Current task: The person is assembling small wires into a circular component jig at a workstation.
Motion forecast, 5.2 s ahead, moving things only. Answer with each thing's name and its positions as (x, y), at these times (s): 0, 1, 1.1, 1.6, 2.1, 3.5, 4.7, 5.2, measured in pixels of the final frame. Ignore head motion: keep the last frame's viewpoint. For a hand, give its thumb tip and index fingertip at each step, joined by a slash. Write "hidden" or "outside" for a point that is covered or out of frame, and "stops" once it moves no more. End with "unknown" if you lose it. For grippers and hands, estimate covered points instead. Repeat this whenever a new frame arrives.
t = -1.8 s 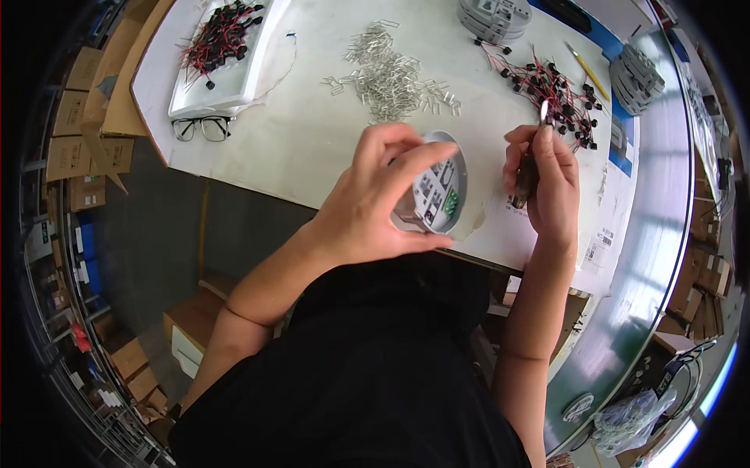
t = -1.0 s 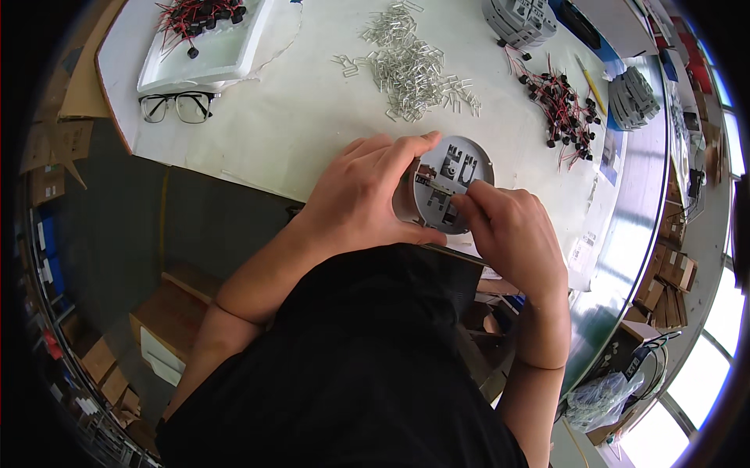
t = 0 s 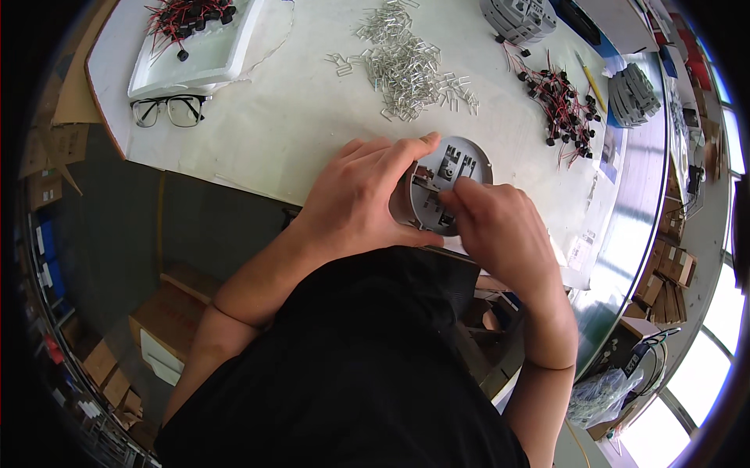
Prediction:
round gray plastic housing: (450, 184) (450, 180) (450, 180) (450, 181) (436, 185) (629, 97) stops
round gray plastic housing: hidden hidden hidden hidden hidden (650, 79) (448, 195) (446, 186)
small flat-blade screwdriver: (436, 192) (432, 188) (431, 189) (439, 190) (449, 190) (672, 107) (530, 123) (511, 103)
left hand: (432, 237)/(437, 138) (437, 236)/(433, 134) (436, 236)/(432, 134) (434, 238)/(433, 136) (404, 214)/(416, 138) (375, 159)/(381, 144) (434, 213)/(438, 133) (425, 230)/(444, 143)
right hand: (450, 203)/(461, 208) (446, 209)/(457, 205) (446, 209)/(457, 207) (455, 204)/(473, 217) (439, 204)/(455, 201) (628, 88)/(646, 79) (475, 148)/(492, 118) (481, 119)/(489, 117)

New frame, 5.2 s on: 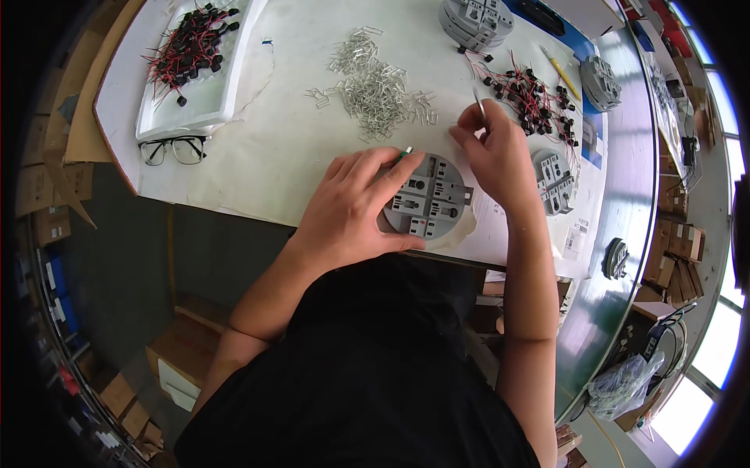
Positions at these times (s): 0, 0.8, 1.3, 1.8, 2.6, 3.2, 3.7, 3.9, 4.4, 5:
small flat-blade screwdriver: (482, 110) (482, 134) (471, 145) (468, 146) (467, 145) (520, 110) (477, 198) (498, 210) (505, 220) (498, 231)
green terminal block: (404, 153) (408, 152) (410, 156) (404, 152) (409, 167) (435, 168) (447, 170) stops
black buzzer with red wires: hidden hidden hidden hidden hidden hidden (456, 197) (451, 210) (460, 218) (455, 230)
left hand: (414, 240)/(419, 157) (415, 238)/(422, 155) (416, 237)/(423, 157) (415, 240)/(421, 155) (416, 185)/(416, 147) (437, 181)/(438, 157) (444, 202)/(439, 167) (435, 214)/(434, 202) (441, 219)/(436, 216) (440, 232)/(435, 230)
right hand: (455, 130)/(464, 127) (452, 160)/(461, 162) (448, 160)/(461, 168) (445, 157)/(458, 169) (452, 152)/(452, 165) (508, 132)/(515, 130) (453, 204)/(466, 183) (440, 223)/(453, 202) (453, 234)/(465, 210) (450, 235)/(461, 220)

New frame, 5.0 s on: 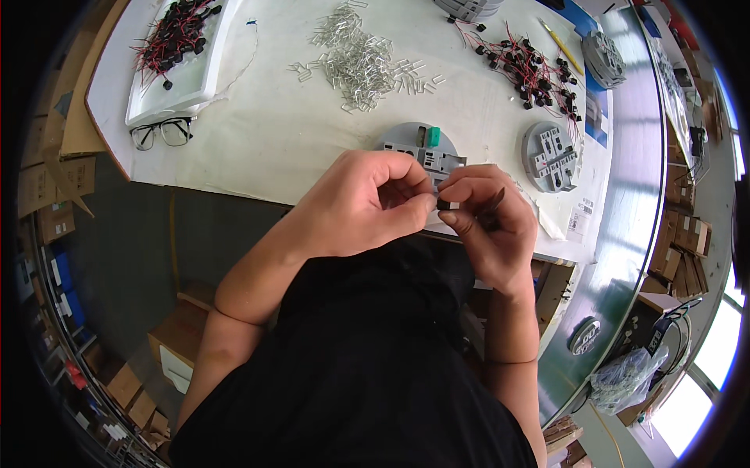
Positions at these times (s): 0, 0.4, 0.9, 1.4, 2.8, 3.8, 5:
round gray plastic housing: (418, 161) (418, 161) (418, 161) (420, 165) (421, 166) (443, 166) (439, 161)
small flat-blade screwdriver: (493, 205) (493, 206) (506, 203) (437, 182) (557, 191) (430, 179) (428, 178)
left hand: (426, 205)/(422, 204) (424, 209)/(420, 199) (423, 210)/(417, 202) (421, 183)/(417, 173) (429, 187)/(445, 124) (412, 218)/(417, 132) (415, 219)/(419, 138)
right hand: (440, 210)/(450, 192) (434, 214)/(445, 200) (450, 216)/(459, 194) (459, 195)/(460, 187) (619, 174)/(556, 194) (442, 189)/(463, 201) (436, 186)/(456, 198)

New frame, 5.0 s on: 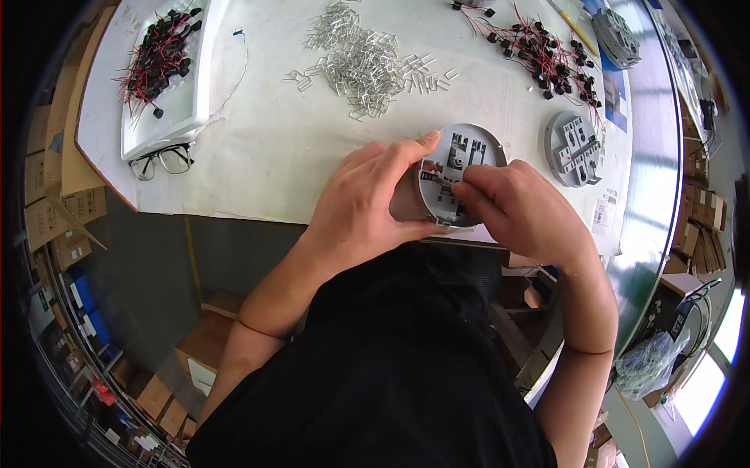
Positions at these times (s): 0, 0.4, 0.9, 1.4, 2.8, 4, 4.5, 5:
round gray plastic housing: (462, 174) (462, 174) (469, 170) (470, 171) (454, 169) (601, 26) stops
round gray plastic housing: (574, 147) (574, 147) (574, 147) (574, 147) (574, 147) (548, 156) (465, 181) (466, 178)
small flat-blade screwdriver: (448, 183) (439, 180) (442, 182) hidden (450, 177) (597, 155) (567, 81) (571, 179)
green terminal block: hidden hidden hidden hidden hidden hidden (450, 148) (461, 83)
black buzzer with red wires: hidden hidden hidden hidden hidden hidden (546, 93) (534, 148)
left hand: (437, 225)/(436, 143) (438, 227)/(438, 144) (439, 224)/(438, 140) (437, 225)/(440, 139) (420, 213)/(424, 139) (410, 206)/(415, 165) (453, 228)/(472, 150) (471, 144)/(474, 95)

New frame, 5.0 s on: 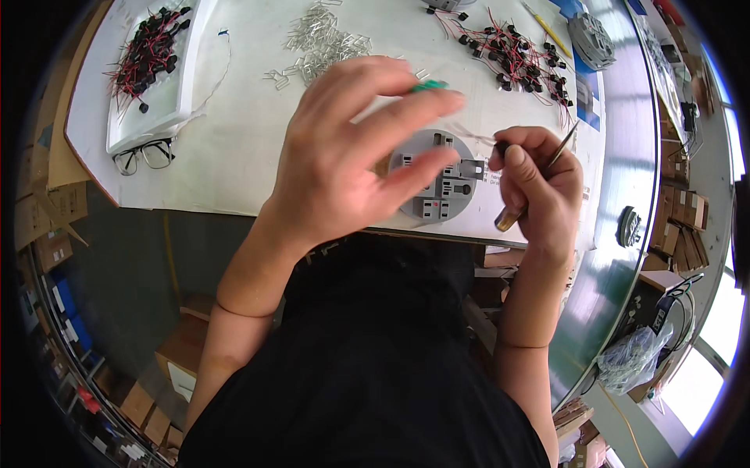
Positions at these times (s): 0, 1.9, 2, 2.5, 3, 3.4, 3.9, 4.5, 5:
round gray plastic housing: (431, 175) (439, 165) (439, 164) (439, 164) (439, 158) (443, 158) (439, 157) (433, 156) (428, 159)
small flat-blade screwdriver: (537, 178) (502, 202) (515, 213) (507, 206) (499, 196) (474, 200) (523, 159) (430, 49) (525, 84)
green terminal block: (430, 87) hidden (435, 184) (443, 192) hidden hidden hidden hidden (403, 113)
black buzzer with red wires: (502, 149) (466, 183) (473, 194) (483, 194) (463, 178) stops
left hand: (438, 145)/(442, 99) (434, 188)/(430, 183) (445, 192)/(436, 187) (468, 209)/(456, 208) (436, 186)/(428, 184) (446, 174)/(434, 158) (448, 172)/(438, 151) (439, 178)/(422, 141) (424, 204)/(416, 112)
right hand: (509, 143)/(498, 134) (476, 192)/(476, 179) (474, 197)/(477, 182) (482, 211)/(478, 183) (481, 185)/(470, 171) (485, 195)/(467, 175) (581, 138)/(508, 159) (428, 75)/(424, 64) (470, 107)/(471, 98)

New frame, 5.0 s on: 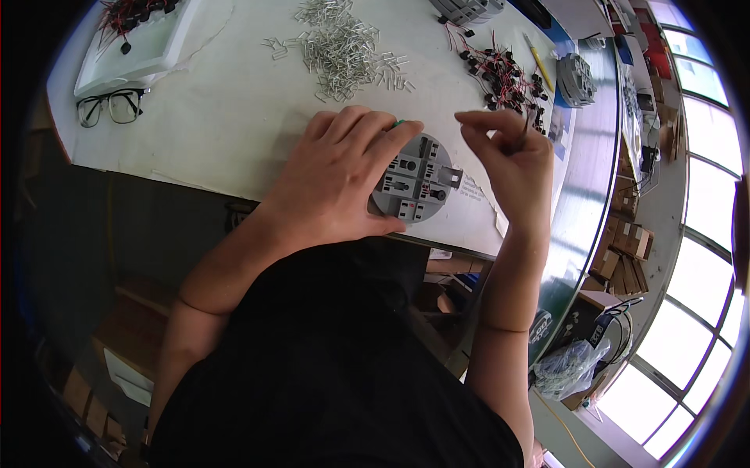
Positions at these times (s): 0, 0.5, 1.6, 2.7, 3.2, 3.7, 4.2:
round gray plastic housing: (411, 177) (410, 179) (422, 188) (422, 175) stops
small flat-blade screwdriver: (524, 131) (487, 138) (471, 136) (495, 159) (412, 181) (414, 181) (406, 174)
green terminal block: (400, 124) hidden (430, 151) (440, 195) hidden hidden hidden
left hand: (393, 216)/(415, 129) (392, 213)/(414, 129) (429, 165)/(439, 143) (407, 235)/(442, 151) (395, 219)/(412, 133) (386, 225)/(410, 133) (389, 223)/(412, 135)
right hand: (464, 135)/(468, 127) (442, 150)/(450, 160) (456, 132)/(446, 151) (515, 159)/(488, 177) (429, 185)/(444, 202) (426, 188)/(441, 207) (416, 182)/(432, 202)

